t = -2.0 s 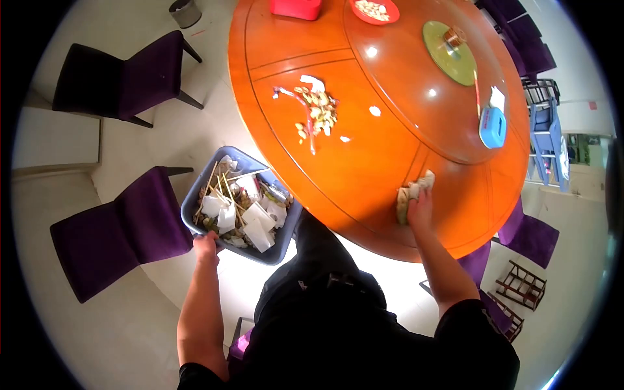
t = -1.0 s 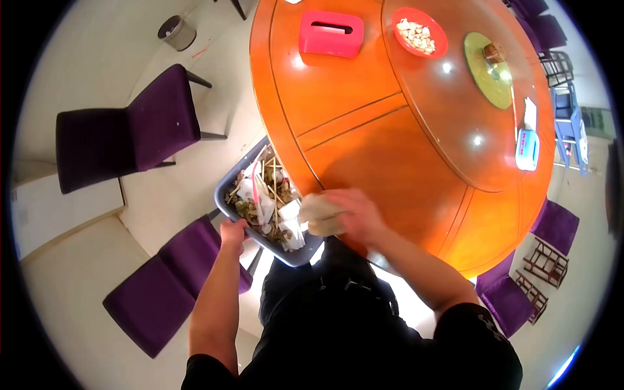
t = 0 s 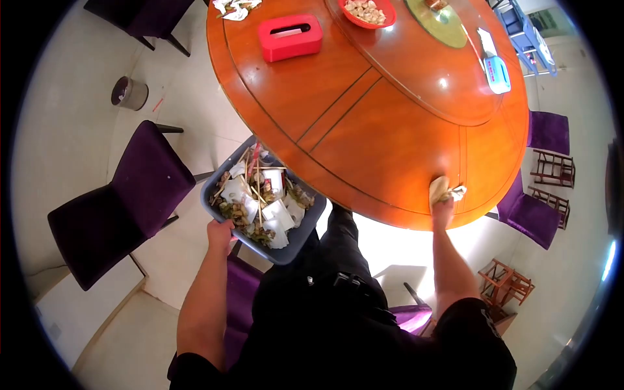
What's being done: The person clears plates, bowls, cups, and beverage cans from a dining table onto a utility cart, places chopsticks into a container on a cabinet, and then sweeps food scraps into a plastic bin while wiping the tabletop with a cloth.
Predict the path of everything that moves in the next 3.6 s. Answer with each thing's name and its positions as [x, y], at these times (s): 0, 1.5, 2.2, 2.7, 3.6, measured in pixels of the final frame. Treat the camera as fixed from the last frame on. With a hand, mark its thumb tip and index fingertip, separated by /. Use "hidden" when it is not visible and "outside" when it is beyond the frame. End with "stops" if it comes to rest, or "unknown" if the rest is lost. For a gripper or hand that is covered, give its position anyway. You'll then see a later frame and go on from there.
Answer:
gray plastic bin: [263, 202] [174, 211] [161, 191] [165, 168] [170, 155]
beige wiping cloth: [444, 192] [408, 265] [415, 182] [415, 182] [394, 216]
red tissue box: [290, 38] [290, 38] [290, 38] [374, 123] [500, 139]
left hand: [232, 224]/[232, 220] [150, 241]/[150, 239] [136, 225]/[138, 219] [136, 196]/[136, 191] [137, 176]/[136, 172]
right hand: [437, 200]/[444, 188] [415, 256]/[419, 263] [324, 164]/[328, 148] [361, 169]/[380, 163] [376, 220]/[394, 208]

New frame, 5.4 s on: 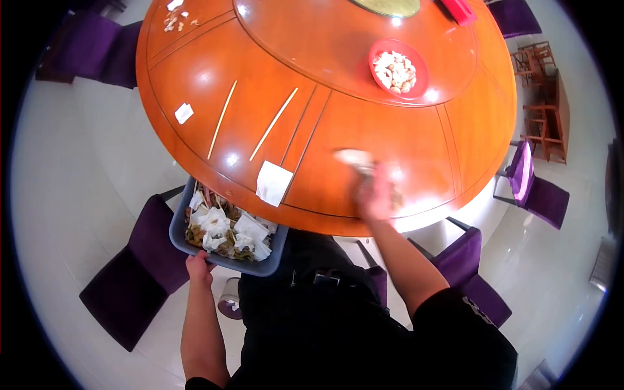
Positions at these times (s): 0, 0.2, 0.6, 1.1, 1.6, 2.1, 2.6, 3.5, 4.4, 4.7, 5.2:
gray plastic bin: [228, 228] [221, 222] [213, 200] [216, 195] [215, 212] [178, 234] [192, 236] [254, 210] [247, 196] [228, 202] [218, 185]
beige wiping cloth: [368, 177] [457, 203] [440, 211] [441, 221] [400, 159] [396, 153] [417, 252] [361, 183] [386, 141] [267, 171] [356, 203]
pile of crumpled napkins and scraps: [215, 224] [208, 215] [201, 194] [203, 191] [202, 204] [170, 220] [180, 226] [211, 211] [196, 192] hidden hidden
wooden chopstick: [273, 124] [273, 124] [273, 124] [273, 124] [273, 124] [273, 124] [273, 124] [330, 146] [313, 154] [243, 227] hidden
wooden chopstick: [221, 120] [221, 120] [221, 120] [221, 120] [221, 120] [221, 120] [221, 120] [221, 120] [314, 157] [209, 192] hidden
flat white napkin: [273, 183] [273, 183] [273, 183] [273, 183] [273, 183] [273, 183] [273, 183] [308, 214] [271, 204] hidden hidden
left hand: [206, 254]/[203, 248] [197, 243]/[194, 238] [185, 217]/[183, 212] [187, 213]/[186, 207] [189, 230]/[187, 225] [157, 255]/[155, 248] [172, 258]/[170, 253] [231, 229]/[230, 227] [221, 215]/[221, 213] [205, 220]/[205, 216] [195, 198]/[196, 194]
right hand: [369, 177]/[370, 170] [450, 212]/[448, 216] [453, 227]/[453, 229] [466, 209]/[463, 208] [393, 145]/[418, 138] [393, 158]/[398, 138] [441, 247]/[436, 246] [328, 193]/[342, 170] [361, 146]/[366, 122] [248, 204]/[236, 185] [346, 215]/[364, 194]

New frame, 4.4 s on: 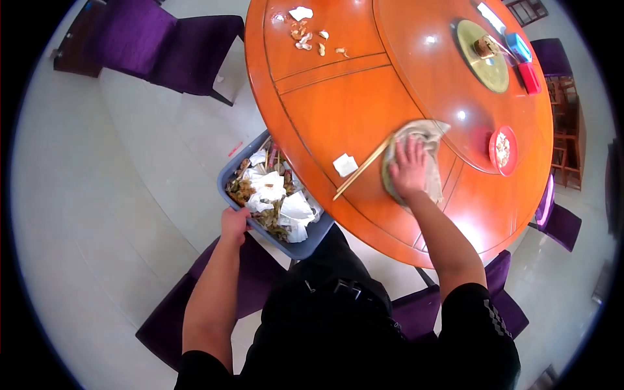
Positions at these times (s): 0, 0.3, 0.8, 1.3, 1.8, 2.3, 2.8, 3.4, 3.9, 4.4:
gray plastic bin: [275, 197] [256, 200] [246, 182] [245, 144] [257, 131] [235, 128] [208, 122] [225, 134] [244, 122] [245, 120]
beige wiping cloth: [415, 161] [300, 176] [380, 218] [409, 167] [398, 144] [359, 143] [359, 143] [305, 144] [293, 133] [329, 137]
red tissue box: outside outside outside outside outside outside outside outside outside [368, 33]
wooden chopstick: [364, 167] [278, 228] hidden hidden hidden hidden hidden hidden hidden hidden
wooden chopstick: [360, 170] [250, 191] hidden hidden hidden hidden hidden hidden hidden hidden
crumpled white tissue: [300, 14] [300, 14] [300, 14] [300, 14] [300, 14] [300, 14] [300, 14] [270, 24] hidden hidden
garlic peel scraps: [307, 38] [307, 38] [307, 38] [307, 38] [351, 126] [318, 140] [318, 140] [262, 164] hidden hidden
left hand: [247, 212]/[247, 211] [230, 215]/[230, 212] [222, 192]/[224, 189] [219, 144]/[221, 144] [227, 132]/[230, 130] [202, 129]/[205, 125] [180, 123]/[184, 118] [202, 133]/[206, 130] [215, 121]/[219, 119] [215, 120]/[219, 118]
right hand: [391, 163]/[398, 141] [277, 206]/[267, 185] [369, 227]/[389, 209] [402, 154]/[411, 137] [385, 135]/[391, 120] [401, 156]/[395, 162] [351, 155]/[363, 145] [285, 154]/[299, 136] [299, 137]/[307, 128] [362, 108]/[378, 104]

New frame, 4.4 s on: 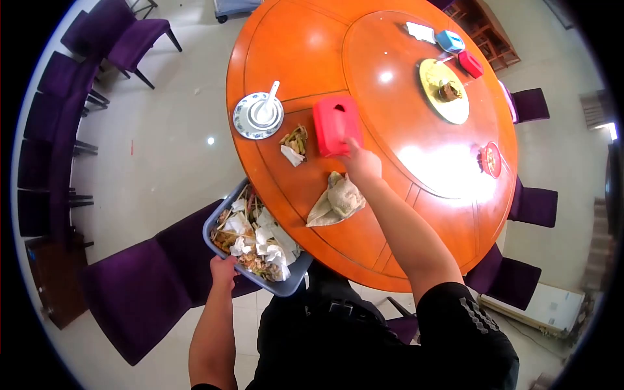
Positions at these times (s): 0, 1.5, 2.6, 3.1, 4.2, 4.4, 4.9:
gray plastic bin: [255, 238] [256, 248] [257, 239] [249, 233] [203, 261] [199, 263] [195, 265]
beige wiping cloth: [336, 201] [294, 203] [330, 178] [321, 250] [434, 189] [384, 159] [439, 199]
red tissue box: [337, 127] [467, 137] stops
pile of food scraps with napkin: [293, 145] [269, 226] [245, 240] hidden hidden hidden hidden
glass lazy Susan: [427, 99] [427, 99] [427, 99] [427, 99] [404, 99] [409, 96] [401, 101]
left hand: [234, 259]/[235, 254] [240, 265]/[240, 261] [237, 261]/[237, 258] [228, 252]/[227, 250] [185, 280]/[183, 272] [182, 279]/[179, 272] [177, 281]/[174, 274]
right hand: [340, 158]/[347, 143] [292, 210]/[275, 197] [333, 161]/[336, 153] [318, 243]/[317, 235] [426, 189]/[441, 186] [367, 160]/[382, 151] [436, 199]/[449, 193]

